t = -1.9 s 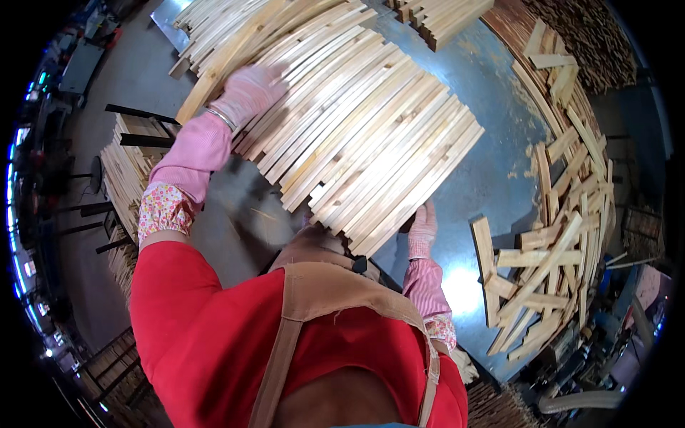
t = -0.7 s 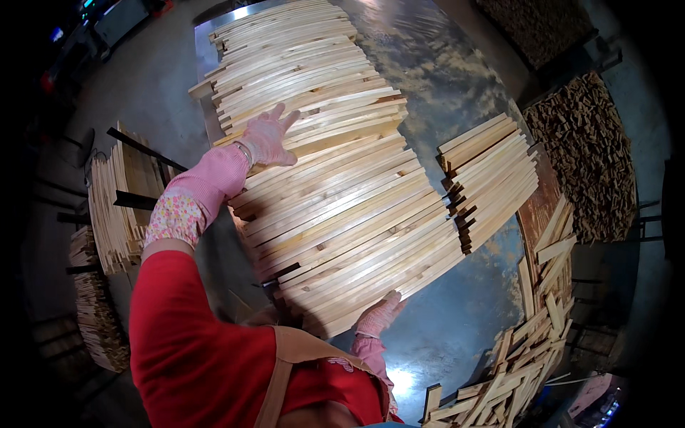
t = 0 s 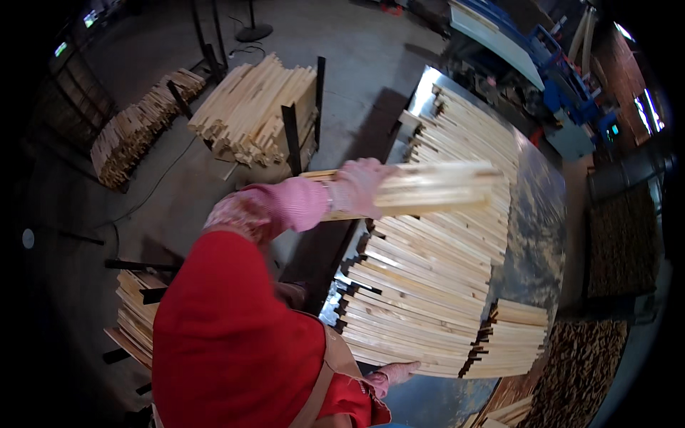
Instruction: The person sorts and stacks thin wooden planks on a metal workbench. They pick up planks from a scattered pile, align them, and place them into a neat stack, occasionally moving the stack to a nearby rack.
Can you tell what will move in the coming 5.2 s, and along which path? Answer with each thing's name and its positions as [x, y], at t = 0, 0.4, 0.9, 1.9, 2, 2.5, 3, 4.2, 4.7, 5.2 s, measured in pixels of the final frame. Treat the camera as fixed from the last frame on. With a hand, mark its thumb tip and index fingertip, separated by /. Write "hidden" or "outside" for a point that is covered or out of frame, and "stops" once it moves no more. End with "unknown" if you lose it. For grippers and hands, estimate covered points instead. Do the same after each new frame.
bundle of wooden planks: [407, 189] [263, 93] [280, 103] hidden hidden hidden hidden hidden hidden hidden
pale wooden plank: hidden hidden hidden outside outside outside [403, 376] [403, 376] [403, 376] hidden
knotted wooden plank: hidden hidden hidden outside outside outside outside [385, 353] stops
tan wooden plank: hidden hidden hidden outside outside outside outside [399, 408] [400, 398] [442, 396]
long tan wooden plank: hidden hidden hidden outside outside outside outside outside outside [395, 375]
left hand: [376, 210]/[392, 168] [264, 112]/[245, 92] [282, 105]/[275, 101] [315, 412]/[320, 408] outside outside [352, 367]/[375, 365] [357, 392]/[362, 385] [346, 375]/[357, 365] [402, 391]/[403, 370]
right hand: [421, 361]/[410, 367] [421, 363]/[409, 368] [398, 364]/[387, 376] outside outside outside outside outside outside [360, 364]/[363, 355]

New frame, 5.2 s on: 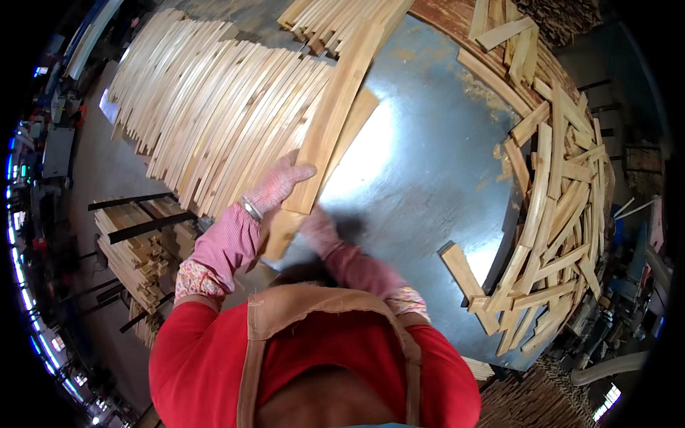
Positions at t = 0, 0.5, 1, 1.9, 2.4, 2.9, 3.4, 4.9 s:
knotted wooden plank: [311, 167] [311, 167] [313, 156] [318, 133] [316, 134] [311, 146] hidden hidden
tan wooden plank: [334, 112] [415, 15] outside outside hidden hidden hidden hidden
long tan wooden plank: [330, 163] [339, 163] [339, 138] [323, 159] [314, 163] [312, 180] [312, 180] hidden
thin wooden plank: hidden hidden hidden hidden [514, 246] [514, 246] [516, 241] [329, 195]
pale wooden plank: hidden hidden hidden hidden [527, 180] [527, 180] [527, 180] [487, 209]
left hand: [318, 168]/[311, 155] [390, 51]/[382, 35] [374, 17]/[375, 6] [321, 186]/[331, 169] [286, 191]/[295, 166] [291, 221]/[283, 188] [404, 245]/[406, 226] [443, 235]/[433, 225]
right hand: [300, 204]/[294, 197] [299, 220]/[314, 202] [304, 207]/[311, 185] [297, 203]/[296, 196] [299, 174]/[308, 169] [352, 199]/[368, 181] [486, 231]/[508, 230] [523, 229]/[512, 226]

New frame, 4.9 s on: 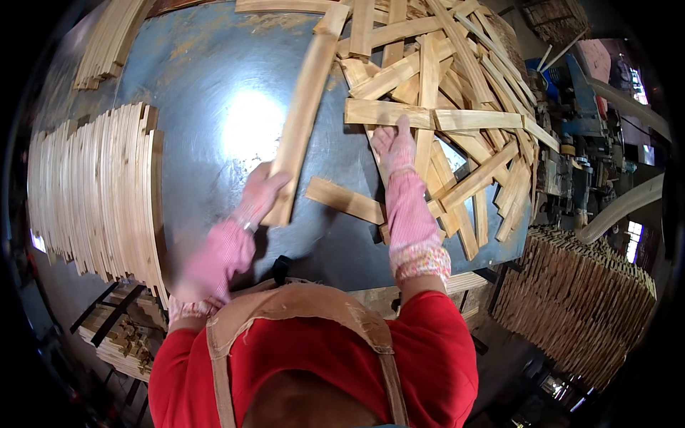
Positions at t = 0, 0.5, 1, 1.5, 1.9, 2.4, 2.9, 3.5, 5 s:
pale wooden plank: [301, 123] [155, 190] [155, 190] hidden hidden hidden hidden hidden hidden
wide wooden plank: [390, 114] [306, 95] [318, 72] [342, 78] outside outside outside [273, 120] [167, 208]
brownish wooden plank: [363, 27] [363, 27] outside [457, 8] [484, 56] [499, 52] [479, 49] [452, 111] [248, 175]
left hand: [285, 176]/[280, 172] [176, 277]/[156, 263] [275, 188]/[254, 159] [296, 138]/[293, 103] [307, 18]/outside outside [310, 19]/[318, 2] [216, 189]/[239, 147] [216, 248]/[215, 227]
right hand: [395, 116]/[382, 121] [287, 130]/[286, 118] [349, 36]/[376, 28] [446, 55]/[468, 52] [499, 111]/[514, 100] [523, 88]/[531, 81] [497, 92]/[508, 83] [483, 185]/[496, 154] [251, 238]/[259, 219]

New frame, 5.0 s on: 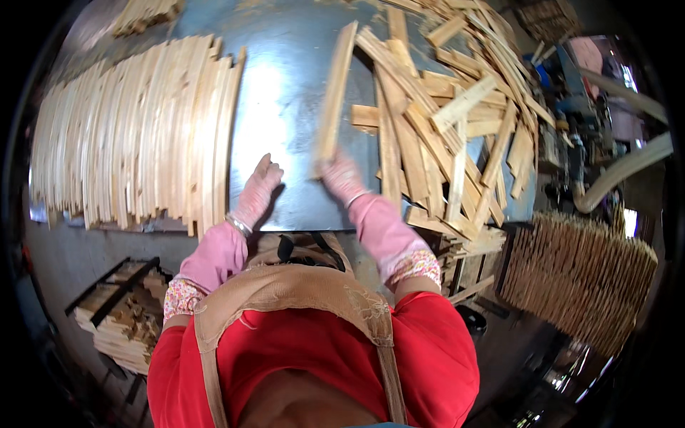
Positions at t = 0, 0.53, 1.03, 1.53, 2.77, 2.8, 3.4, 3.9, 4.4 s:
brownish wooden plank: [336, 96] [244, 122] [255, 136] [255, 136] hidden hidden hidden hidden hidden
whitish wooden plank: [462, 104] [447, 108] [324, 152] [312, 142] hidden hidden hidden hidden hidden
grained wooden plank: [396, 70] [396, 70] [396, 70] [396, 94] [252, 129] [252, 129] hidden hidden hidden
tan wooden plank: [390, 150] [390, 150] [390, 150] hidden [336, 134] [326, 137] [258, 133] [258, 133] hidden
narrow wooden plank: hidden hidden hidden hidden [386, 139] [386, 139] [382, 136] [312, 148] [262, 144]
tan wooden plank: hidden hidden hidden hidden [406, 120] [406, 120] [406, 120] [408, 115] [370, 150]
left hand: [281, 174]/[272, 162] [234, 215]/[217, 200] [344, 134]/[340, 135] [371, 148]/[364, 146] [277, 170]/[256, 152] [295, 167]/[274, 155] [269, 172]/[254, 148] [304, 175]/[290, 166] [351, 173]/[336, 167]
right hand: [318, 166]/[323, 153] [454, 109]/[467, 117] [393, 151]/[393, 139] [385, 164]/[388, 162] [340, 168]/[345, 155] [332, 167]/[331, 160] [379, 205]/[397, 185] [400, 160]/[417, 143] [367, 174]/[363, 166]

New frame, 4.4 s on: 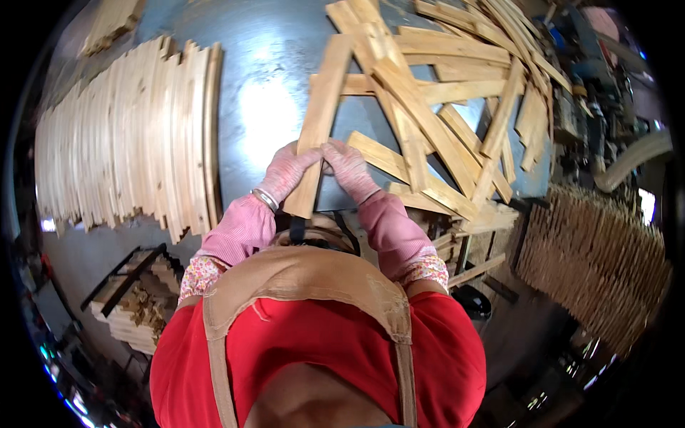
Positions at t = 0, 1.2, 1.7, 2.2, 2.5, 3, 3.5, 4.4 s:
tan wooden plank: [320, 123] hidden [216, 139] hidden hidden hidden hidden hidden
long wooden plank: [398, 116] [217, 123] [121, 157] [116, 170] [116, 170] [116, 170] hidden hidden
yellowish wooden plank: [428, 123] [390, 81] [229, 114] [215, 129] [215, 129] [215, 129] hidden hidden
golden wooden plank: hidden [360, 67] [360, 67] [365, 64] [321, 86] [172, 134] [132, 154] [136, 158]
tan wooden plank: hidden hidden [369, 50] [369, 50] [369, 50] [322, 60] [191, 121] [222, 131]
pale wooden plank: hidden hidden hidden hidden hidden hidden [324, 3] outside
left hand: [308, 150]/[298, 144] [212, 148]/[206, 148] [117, 188]/[114, 191] [203, 135]/[191, 121] [336, 123]/[332, 118] [170, 182]/[165, 179] [132, 206]/[123, 205] [140, 178]/[116, 170]
right hand: [330, 148]/[330, 139] [401, 135]/[414, 122] [236, 168]/[247, 144] [402, 129]/[411, 110] [362, 124]/[362, 113] [355, 86]/[355, 83] [222, 149]/[228, 137] [343, 20]/[345, 6]

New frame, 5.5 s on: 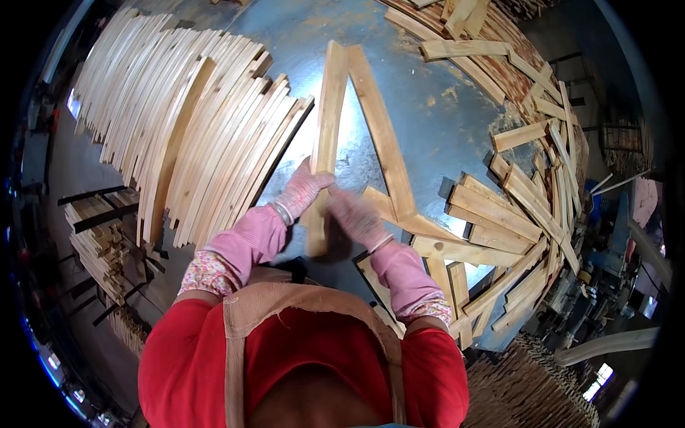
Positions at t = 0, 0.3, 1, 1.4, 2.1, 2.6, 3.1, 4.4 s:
pale wooden plank: [325, 144] [214, 134] [171, 147] [167, 163] [167, 163] hidden hidden hidden
brownish wooden plank: [381, 128] [367, 108] [271, 194] [271, 194] [271, 194] hidden hidden hidden
yellowish wooden plank: [379, 294] [379, 294] [379, 294] [401, 312] [409, 222] [215, 141] [189, 141] [202, 195]
thin wooden plank: [393, 321] [393, 321] [393, 321] [381, 318] [422, 215] [288, 184] [279, 181] hidden
golden wooden plank: hidden hidden [441, 292] [441, 292] [441, 292] [441, 292] [389, 242] [280, 196]
yellowish wooden plank: hidden hidden hidden hidden hidden hidden [439, 316] [443, 296]
left hand: [330, 175]/[320, 162] [207, 194]/[190, 172] [158, 188]/[140, 157] [305, 247]/[314, 222] [365, 256]/[368, 239] [198, 193]/[186, 184] [166, 193]/[143, 161] [249, 216]/[233, 183]
right hand: [338, 205]/[345, 184] [375, 169]/[400, 145] [347, 288]/[370, 270] [390, 330]/[410, 311] [435, 184]/[420, 170] [262, 206]/[293, 187] [379, 253]/[391, 228] [450, 315]/[471, 311]

